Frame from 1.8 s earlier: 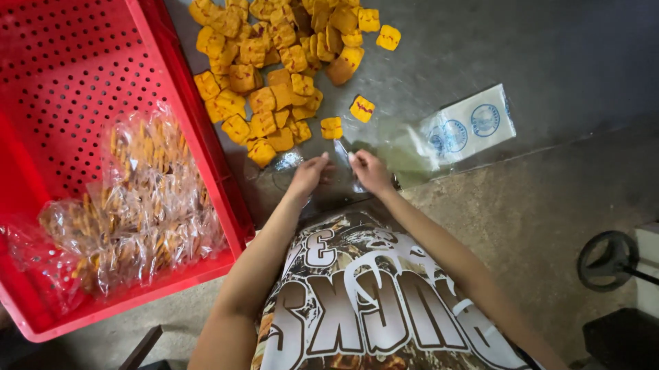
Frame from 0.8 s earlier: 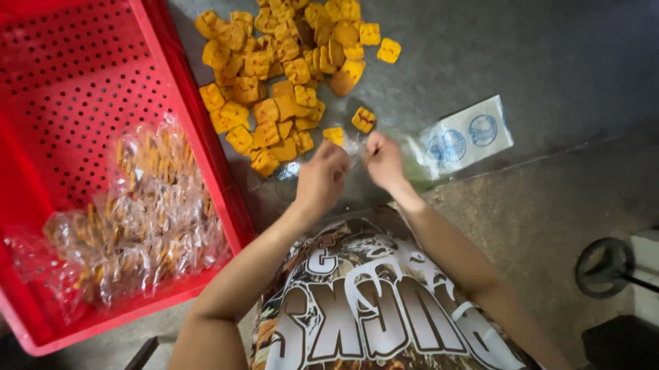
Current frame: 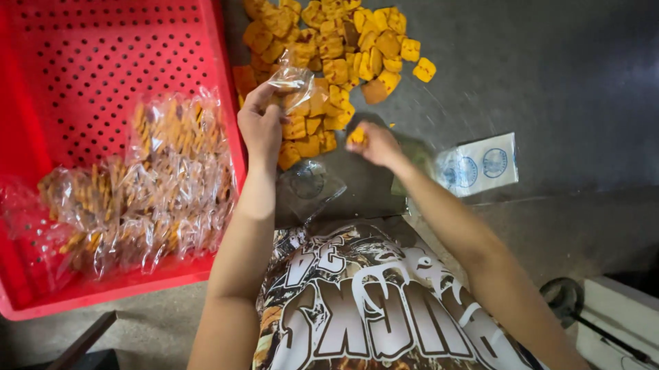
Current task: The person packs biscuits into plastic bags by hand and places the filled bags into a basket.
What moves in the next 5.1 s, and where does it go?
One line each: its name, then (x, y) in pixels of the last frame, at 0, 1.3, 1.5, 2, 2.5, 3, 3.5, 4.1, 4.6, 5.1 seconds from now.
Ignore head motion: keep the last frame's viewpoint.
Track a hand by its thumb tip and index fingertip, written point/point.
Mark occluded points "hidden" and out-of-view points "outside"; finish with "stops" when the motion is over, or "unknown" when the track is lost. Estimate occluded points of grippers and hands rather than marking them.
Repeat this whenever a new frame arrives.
clear plastic bag: (292, 86) (351, 128) (365, 116) (379, 132) (374, 146) (380, 152) (367, 168) (81, 74) (139, 133) (161, 127)
clear plastic bag: hidden hidden hidden hidden hidden hidden hidden (401, 173) (413, 182) (409, 167)
stack of orange biscuits: (357, 136) (374, 125) (372, 136) (384, 159) (367, 152) (366, 155) (367, 179) (92, 79) (144, 136) (163, 131)
left hand: (274, 107)/(276, 83) (350, 141)/(352, 112) (368, 146)/(359, 107) (373, 177)/(389, 144) (365, 166)/(372, 121) (368, 165)/(361, 133) (352, 187)/(352, 150) (89, 101)/(84, 100) (143, 137)/(125, 118) (268, 128)/(260, 98)
right hand: (348, 145)/(357, 130) (358, 134)/(384, 106) (366, 148)/(383, 122) (375, 166)/(392, 143) (377, 183)/(375, 157) (404, 150)/(409, 164) (386, 162)/(401, 169) (398, 169)/(407, 150) (420, 180)/(430, 175) (407, 173)/(415, 177)

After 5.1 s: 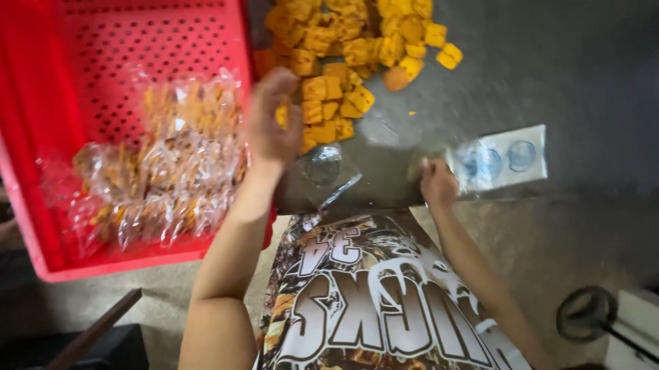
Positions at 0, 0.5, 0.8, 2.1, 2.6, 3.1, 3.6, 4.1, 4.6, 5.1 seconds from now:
clear plastic bag: (424, 159) (413, 148) (411, 153) (373, 162) (381, 164) (384, 133) (338, 94) (350, 90) (356, 80) (414, 99)
stack of orange biscuits: hidden (394, 99) (394, 99) (394, 99) (394, 99) (394, 99) (397, 100) (454, 69) (470, 21) (483, 87)
left hand: (288, 108)/(281, 76) (386, 155)/(378, 143) (380, 147)/(377, 159) (363, 169)/(357, 166) (385, 172)/(377, 169) (362, 150)/(372, 146) (314, 117)/(318, 91) (323, 113)/(329, 86) (331, 104)/(334, 77) (405, 116)/(407, 80)
right hand: (422, 165)/(431, 170) (415, 160)/(418, 164) (402, 162)/(402, 169) (390, 153)/(399, 160) (381, 166)/(379, 163) (398, 139)/(409, 117) (389, 110)/(401, 100) (427, 82)/(444, 61) (447, 32)/(468, 9) (443, 98)/(462, 70)

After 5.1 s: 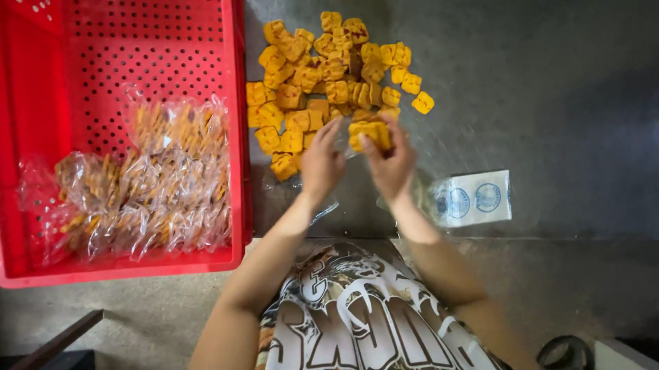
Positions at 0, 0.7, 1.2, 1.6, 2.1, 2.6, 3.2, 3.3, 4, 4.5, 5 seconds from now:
clear plastic bag: (342, 139) (352, 153) (337, 154) (339, 169) (123, 79) (133, 118) (115, 133) stops
clear plastic bag: hidden hidden hidden hidden (383, 207) (390, 186) (378, 173) (363, 166) (359, 184) (359, 192) (336, 195)
stack of orange biscuits: (370, 136) (346, 155) (327, 151) (332, 182) (122, 83) (140, 122) (115, 143) stops
left hand: (339, 153)/(339, 120) (350, 186)/(364, 158) (330, 160)/(331, 127) (328, 175)/(323, 147) (127, 108)/(123, 100) (133, 116)/(103, 102) (279, 140)/(273, 120) (324, 161)/(322, 139) (349, 195)/(345, 188) (317, 190)/(316, 196) (333, 199)/(324, 194)
right hand: (363, 140)/(382, 115) (353, 164)/(368, 147) (348, 182)/(350, 165) (354, 163)/(363, 166) (379, 173)/(389, 155) (393, 189)/(407, 193) (383, 182)/(392, 186) (377, 183)/(389, 184) (366, 187)/(368, 196) (368, 179)/(376, 185) (351, 193)/(364, 200)

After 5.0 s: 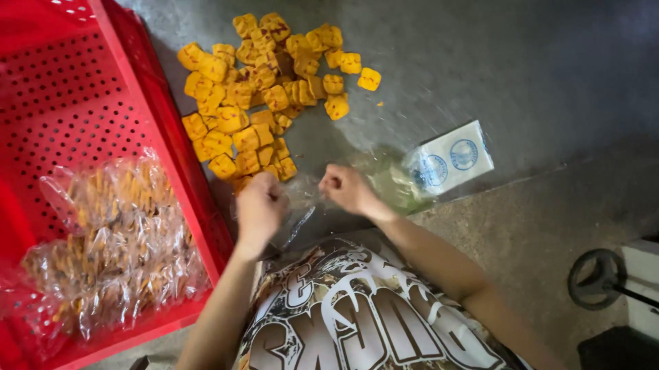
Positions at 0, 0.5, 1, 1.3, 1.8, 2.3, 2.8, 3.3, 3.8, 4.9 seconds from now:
clear plastic bag: (303, 191) (261, 181) (255, 180) (260, 177) (261, 182) (274, 169) (322, 159) (314, 168) (318, 162) (61, 161)
stack of orange biscuits: (301, 92) (301, 92) (306, 103) (305, 106) (297, 114) (294, 163) (323, 165) (305, 171) (321, 181) (62, 170)
left hand: (297, 197)/(287, 194) (239, 198)/(243, 169) (241, 191)/(242, 169) (245, 191)/(245, 168) (248, 190)/(250, 169) (273, 182)/(271, 152) (314, 178)/(312, 142) (303, 181)/(301, 143) (318, 183)/(284, 148) (57, 187)/(63, 183)
right hand: (321, 184)/(336, 186) (328, 107)/(317, 80) (324, 117)/(314, 106) (319, 120)/(294, 84) (300, 129)/(301, 88) (300, 174)/(308, 141) (320, 175)/(326, 150) (320, 186)/(314, 162) (329, 156)/(351, 162) (335, 162)/(338, 149)

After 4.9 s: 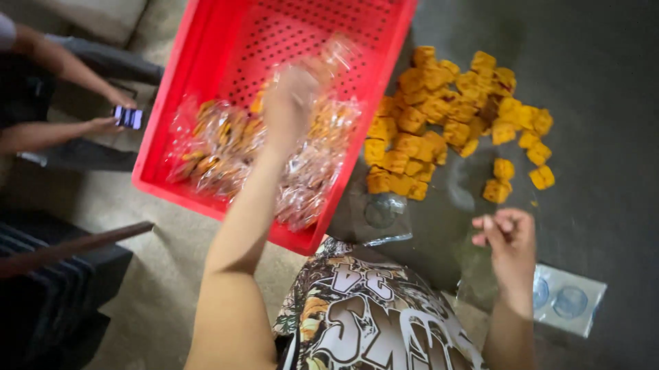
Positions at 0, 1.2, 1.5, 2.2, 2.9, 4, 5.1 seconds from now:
clear plastic bag: (327, 64) (270, 85) stops
clear plastic bag: hidden (447, 205) (440, 194) (435, 206) (446, 160) (442, 147) (454, 174)
stack of orange biscuits: (323, 70) (270, 94) stops
stack of orange biscuits: (504, 170) (504, 170) (504, 170) (504, 170) (497, 170) (529, 174) (486, 196)
left hand: (303, 76)/(308, 77) (380, 139)/(369, 105) (426, 192)/(420, 179) (424, 197)/(425, 193) (419, 169)/(432, 148) (414, 158)/(421, 133) (426, 184)/(447, 162)
right hand: (485, 221)/(496, 214) (452, 214)/(455, 220) (444, 210)/(446, 218) (448, 213)/(455, 220) (489, 166)/(502, 168) (517, 177)/(537, 171) (472, 202)/(494, 193)

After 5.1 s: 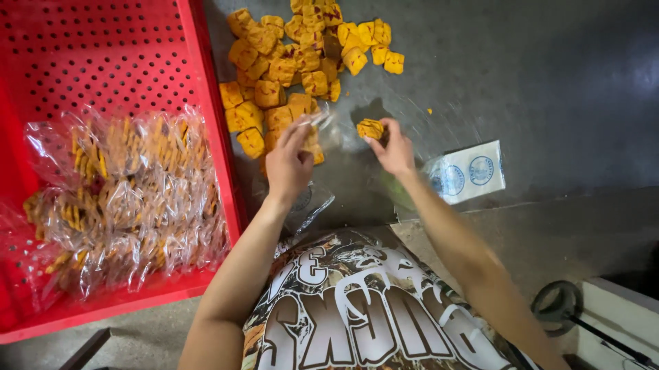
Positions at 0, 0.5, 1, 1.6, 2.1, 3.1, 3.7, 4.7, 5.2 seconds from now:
clear plastic bag: (322, 129) (353, 144) (355, 162) (352, 151) (348, 150) (337, 156) outside (89, 127) (89, 127)
clear plastic bag: hidden hidden hidden hidden hidden hidden hidden (383, 142) (360, 169)
stack of orange biscuits: (371, 129) (352, 157) (350, 151) (348, 143) (346, 145) (337, 163) hidden (94, 137) (94, 137)
left hand: (303, 152)/(308, 122) (342, 166)/(341, 131) (342, 176)/(353, 138) (346, 160)/(347, 124) (350, 158)/(344, 122) (327, 174)/(316, 127) (8, 88)/outside (299, 116)/(290, 96) (354, 168)/(344, 171)
right hand: (367, 139)/(382, 121) (348, 166)/(358, 146) (358, 179)/(354, 156) (354, 177)/(358, 173) (353, 175)/(357, 165) (356, 162)/(369, 172) (373, 162)/(379, 152) (383, 167)/(389, 173) (371, 163)/(367, 172)

